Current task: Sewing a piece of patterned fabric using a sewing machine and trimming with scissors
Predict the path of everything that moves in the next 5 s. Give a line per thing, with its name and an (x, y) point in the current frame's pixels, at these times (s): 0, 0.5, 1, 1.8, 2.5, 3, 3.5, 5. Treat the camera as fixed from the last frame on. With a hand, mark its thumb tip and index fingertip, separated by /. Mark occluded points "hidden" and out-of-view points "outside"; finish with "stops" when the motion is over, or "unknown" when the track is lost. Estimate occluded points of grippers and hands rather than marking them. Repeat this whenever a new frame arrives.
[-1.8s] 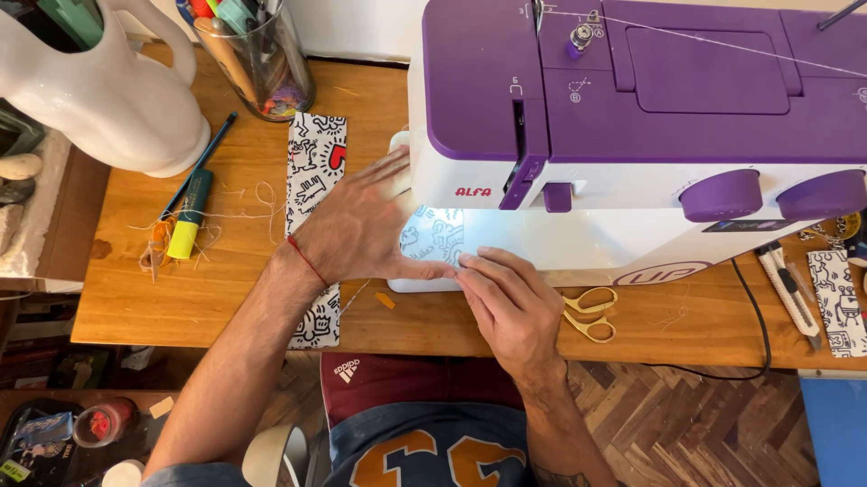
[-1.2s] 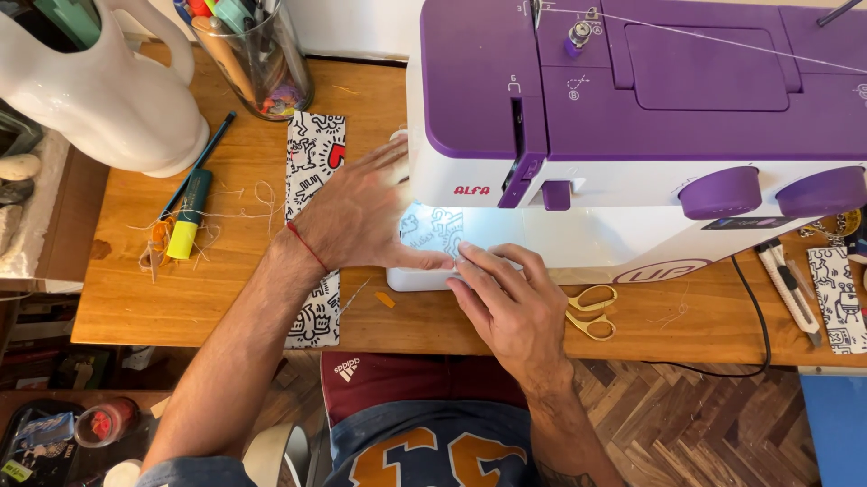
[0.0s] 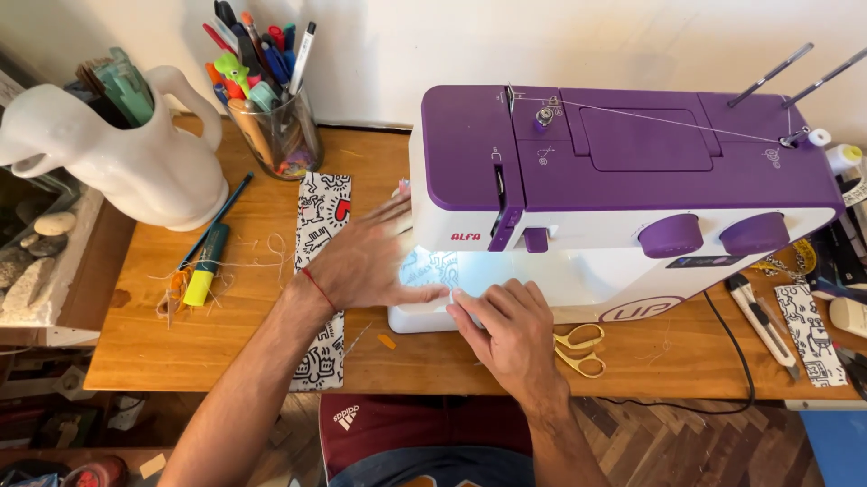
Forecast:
short black-and-white patterned fabric piece: (428, 265) (426, 264) (427, 265) (425, 262) (427, 263) (426, 266) (427, 264) (405, 219)
left hand: (451, 295)/(441, 222) (453, 295)/(445, 216) (452, 294)/(444, 215) (446, 295)/(439, 218) (446, 296)/(441, 219) (450, 295)/(441, 216) (455, 293)/(437, 221) (456, 306)/(450, 274)
right hand: (453, 301)/(453, 296) (451, 301)/(453, 294) (449, 300)/(454, 296) (449, 301)/(453, 296) (449, 302)/(453, 296) (449, 303)/(452, 297) (453, 298)/(455, 294) (455, 295)/(453, 272)

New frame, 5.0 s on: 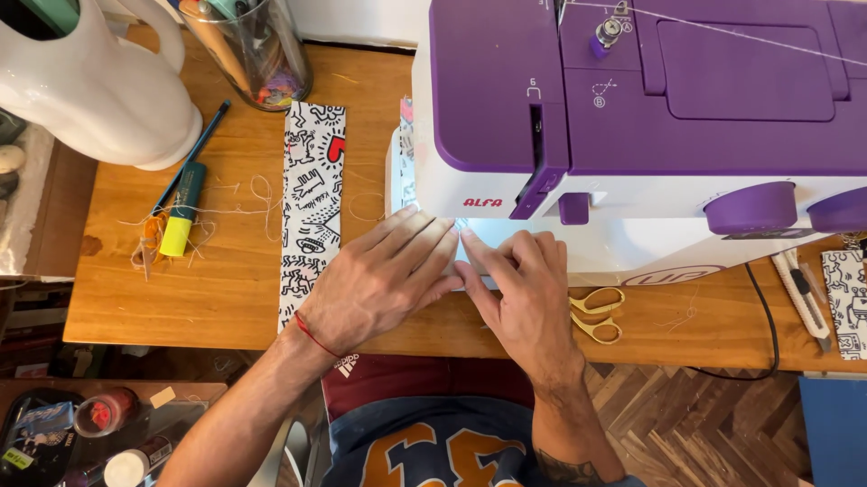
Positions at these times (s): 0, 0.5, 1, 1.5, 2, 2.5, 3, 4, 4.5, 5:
short black-and-white patterned fabric piece: (408, 169) (406, 163) (404, 155) (404, 149) (402, 150) (402, 144) (401, 137) (400, 138) (404, 135) (407, 127)
left hand: (465, 275)/(459, 238) (471, 290)/(459, 232) (468, 284)/(454, 228) (475, 298)/(444, 228) (463, 304)/(441, 216) (456, 309)/(446, 208) (456, 309)/(449, 201) (458, 303)/(452, 194) (457, 290)/(436, 202) (448, 168)/(460, 171)
right hand: (464, 259)/(463, 233) (459, 259)/(462, 229) (492, 263)/(500, 235) (520, 237)/(584, 202) (518, 241)/(569, 207) (515, 242)/(570, 207) (498, 245)/(561, 205) (510, 252)/(599, 205) (523, 241)/(583, 200) (527, 178)/(515, 155)

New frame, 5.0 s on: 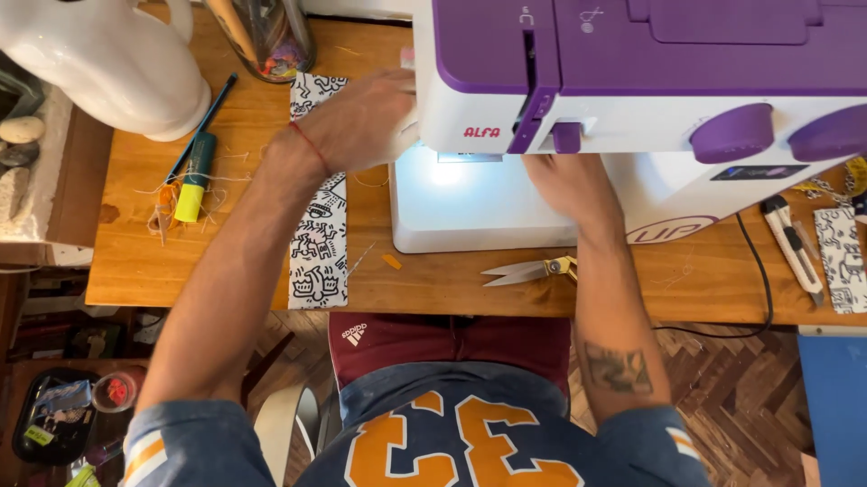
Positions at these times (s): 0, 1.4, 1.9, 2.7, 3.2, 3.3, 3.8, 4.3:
short black-and-white patterned fabric piece: (409, 84) (273, 233) (267, 250) (295, 263) (285, 258) (279, 263) (256, 268) (256, 268)
gold-handled scissors: (551, 268) (545, 283) (385, 318) (318, 310) (247, 347) (227, 350) (235, 334) (497, 309)
left hand: (449, 117)/(461, 126) (298, 200)/(284, 210) (235, 239)/(241, 251) (272, 254)/(247, 259) (203, 272)/(206, 273) (200, 273)/(200, 275) (180, 273)/(179, 280) (228, 148)/(273, 128)
right hand: (524, 131)/(513, 111) (587, 316)/(585, 260) (433, 355)/(389, 334) (393, 315)/(339, 348) (306, 349)/(286, 383) (282, 358)/(270, 389) (269, 364)/(263, 364) (539, 353)/(521, 309)

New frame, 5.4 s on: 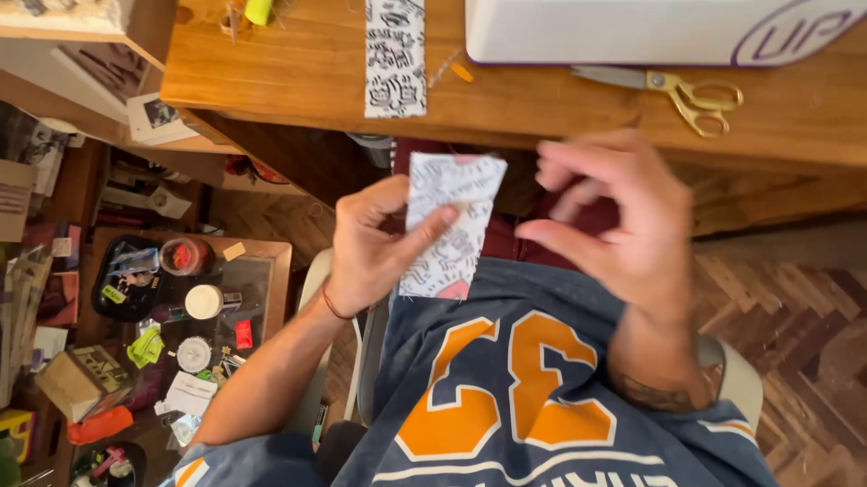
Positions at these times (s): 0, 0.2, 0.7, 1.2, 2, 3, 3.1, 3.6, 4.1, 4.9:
short black-and-white patterned fabric piece: (448, 226) (457, 278) (425, 285) (384, 214) (461, 165) (462, 285) (463, 272) (465, 295) (470, 295) (439, 328)
left hand: (452, 213)/(444, 208) (466, 257)/(437, 270) (439, 266)/(440, 253) (381, 210)/(313, 165) (461, 244)/(461, 214) (466, 264)/(472, 254) (459, 251)/(463, 244) (461, 259)/(460, 265) (465, 275)/(459, 273) (465, 278)/(456, 274)
right hand: (526, 230)/(554, 159) (459, 238)/(466, 206) (438, 267)/(473, 223) (438, 276)/(440, 250) (480, 222)/(497, 212) (518, 242)/(505, 210) (491, 259)/(517, 217) (478, 266)/(496, 230) (470, 274)/(487, 235) (456, 302)/(473, 235)

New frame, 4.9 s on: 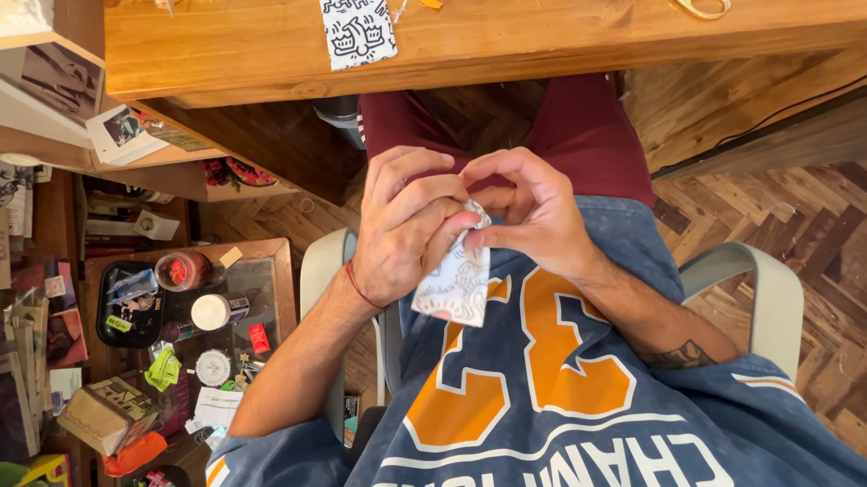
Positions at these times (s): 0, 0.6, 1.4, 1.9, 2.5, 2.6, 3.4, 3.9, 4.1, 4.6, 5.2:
short black-and-white patterned fabric piece: (458, 271) (454, 284) (504, 309) (494, 316) (469, 238) (468, 243) (469, 233) (479, 207) (476, 214) (493, 184) (461, 226)
left hand: (476, 212)/(465, 213) (442, 218)/(473, 240) (460, 254)/(470, 260) (484, 218)/(479, 235) (487, 218)/(486, 220) (488, 218)/(486, 223) (492, 243)/(478, 242) (475, 222)/(471, 190) (481, 223)/(477, 199) (469, 168)/(469, 165) (455, 175)/(458, 171)
right hand: (470, 246)/(474, 172) (467, 252)/(508, 210) (513, 255)/(512, 244) (532, 287)/(520, 209) (485, 235)/(510, 194) (484, 228)/(496, 200) (490, 281)/(457, 178) (516, 306)/(472, 150) (540, 318)/(464, 155) (506, 243)/(508, 119) (480, 221)/(459, 180)

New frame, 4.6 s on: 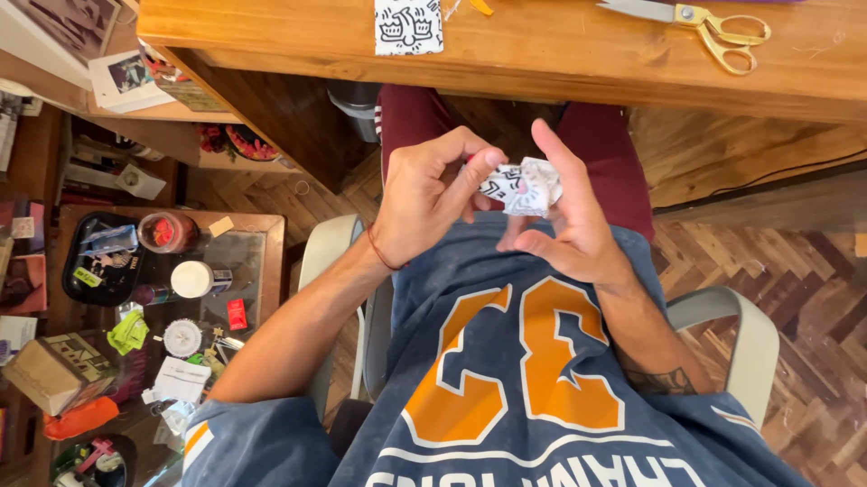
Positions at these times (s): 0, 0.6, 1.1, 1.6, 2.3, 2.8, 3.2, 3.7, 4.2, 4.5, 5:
short black-and-white patterned fabric piece: (522, 187) (485, 223) (489, 196) (554, 165) (510, 206) (518, 197) (525, 188) (536, 196) (520, 199) (543, 188) (550, 188)
left hand: (503, 167)/(502, 164) (492, 171)/(492, 168) (476, 134)/(462, 144) (509, 184)/(492, 185) (527, 190)/(536, 204) (536, 210)/(535, 198) (510, 206)/(520, 187) (521, 211)/(523, 210) (521, 217)/(519, 228) (548, 266)/(543, 212) (525, 231)/(532, 221)
right hand: (524, 247)/(543, 127) (504, 221)/(486, 178) (501, 238)/(523, 232) (620, 132)/(625, 138) (542, 177)/(533, 173) (581, 165)/(575, 167) (525, 201)/(564, 175) (588, 167)/(575, 194) (580, 181)/(579, 192) (574, 181)/(573, 177) (584, 164)/(578, 183)

